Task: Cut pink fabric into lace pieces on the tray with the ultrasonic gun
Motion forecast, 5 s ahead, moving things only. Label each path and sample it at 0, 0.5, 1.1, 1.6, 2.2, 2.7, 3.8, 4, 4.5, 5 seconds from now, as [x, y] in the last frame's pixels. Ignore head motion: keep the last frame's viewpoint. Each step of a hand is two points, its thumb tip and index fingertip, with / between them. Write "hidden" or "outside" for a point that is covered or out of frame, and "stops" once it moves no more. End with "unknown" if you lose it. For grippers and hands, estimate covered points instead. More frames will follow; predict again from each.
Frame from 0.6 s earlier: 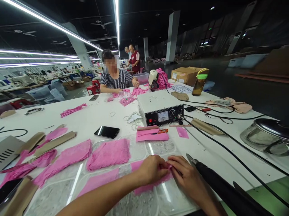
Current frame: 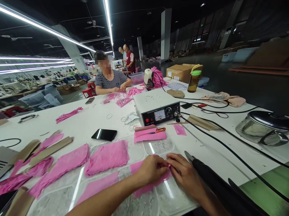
thin pink fabric piece: [148, 183] [148, 183] [149, 182] [148, 181] [147, 182] [149, 180] [127, 189] [117, 189] outside outside
left hand: [165, 169]/[168, 170] [165, 168]/[168, 174] [162, 169]/[164, 175] [163, 166]/[166, 170] [162, 167]/[167, 170] [161, 166]/[163, 170] [119, 171]/[117, 175] [117, 171]/[115, 175] [77, 208]/[79, 208] outside
right hand: [172, 164]/[164, 162] [171, 164]/[163, 161] [171, 162]/[164, 159] [170, 166]/[167, 168] [169, 166]/[166, 168] [172, 164]/[169, 166] [147, 190]/[149, 179] [135, 187]/[137, 180] [119, 194]/[113, 198] [111, 205]/[105, 210]

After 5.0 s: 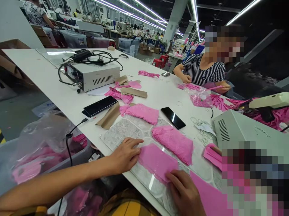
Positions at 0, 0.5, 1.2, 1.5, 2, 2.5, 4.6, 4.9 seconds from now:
left hand: [135, 153]/[138, 157] [138, 152]/[141, 153] [146, 170]/[157, 160] [145, 170]/[156, 160] [145, 165]/[155, 159] [183, 195]/[197, 191] [177, 181]/[194, 186] [187, 184]/[204, 192]
right hand: [173, 178]/[167, 175] [187, 180]/[180, 174] [180, 163]/[178, 167] [180, 161]/[178, 164] [189, 173]/[183, 167] outside/[244, 214] outside outside

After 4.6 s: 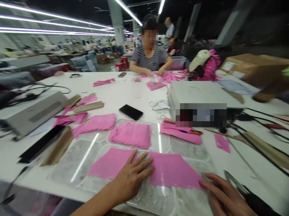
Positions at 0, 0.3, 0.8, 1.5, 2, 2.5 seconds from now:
black ultrasonic gun: [257, 203] [257, 203] [257, 203] outside outside outside
left hand: [137, 173]/[152, 168] [142, 172]/[157, 169] [173, 185]/[187, 180] [180, 181]/[202, 183] [195, 203]/[203, 186] unknown

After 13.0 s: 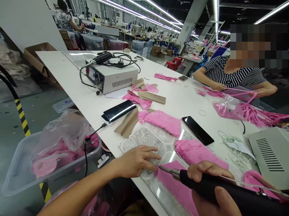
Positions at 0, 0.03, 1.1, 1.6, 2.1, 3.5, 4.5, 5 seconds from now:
black ultrasonic gun: [226, 191] [224, 190] [278, 201] [267, 194] [262, 190] [246, 193] [238, 193] outside
left hand: [142, 163]/[155, 172] [142, 163]/[155, 171] [151, 167]/[161, 168] [154, 175]/[162, 169] [154, 174]/[161, 169] [155, 176]/[161, 169] [154, 175]/[160, 169] [152, 168]/[159, 165]
right hand: [221, 184]/[212, 175] [220, 183]/[211, 174] [249, 180]/[244, 174] [241, 174]/[237, 170] [235, 172]/[231, 169] [229, 178]/[222, 172] [221, 178]/[214, 173] [267, 189]/[261, 184]

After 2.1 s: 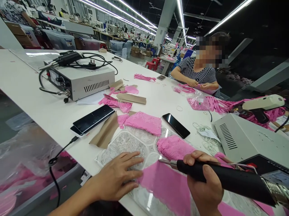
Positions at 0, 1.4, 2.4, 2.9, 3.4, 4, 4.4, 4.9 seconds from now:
black ultrasonic gun: [224, 177] [212, 185] [206, 188] [252, 195] [254, 197] [247, 193] [248, 192] outside
left hand: [137, 184]/[144, 176] [137, 186]/[143, 176] [137, 186]/[143, 177] [134, 178]/[142, 173] [159, 178]/[167, 175] [158, 180]/[164, 175] [157, 180]/[164, 174] [156, 178]/[165, 172]
right hand: [204, 164]/[201, 162] [199, 173]/[194, 168] [192, 176]/[187, 171] [227, 175]/[223, 171] [229, 177]/[224, 172] [222, 173]/[217, 169] [221, 173]/[218, 172] [261, 187]/[254, 183]

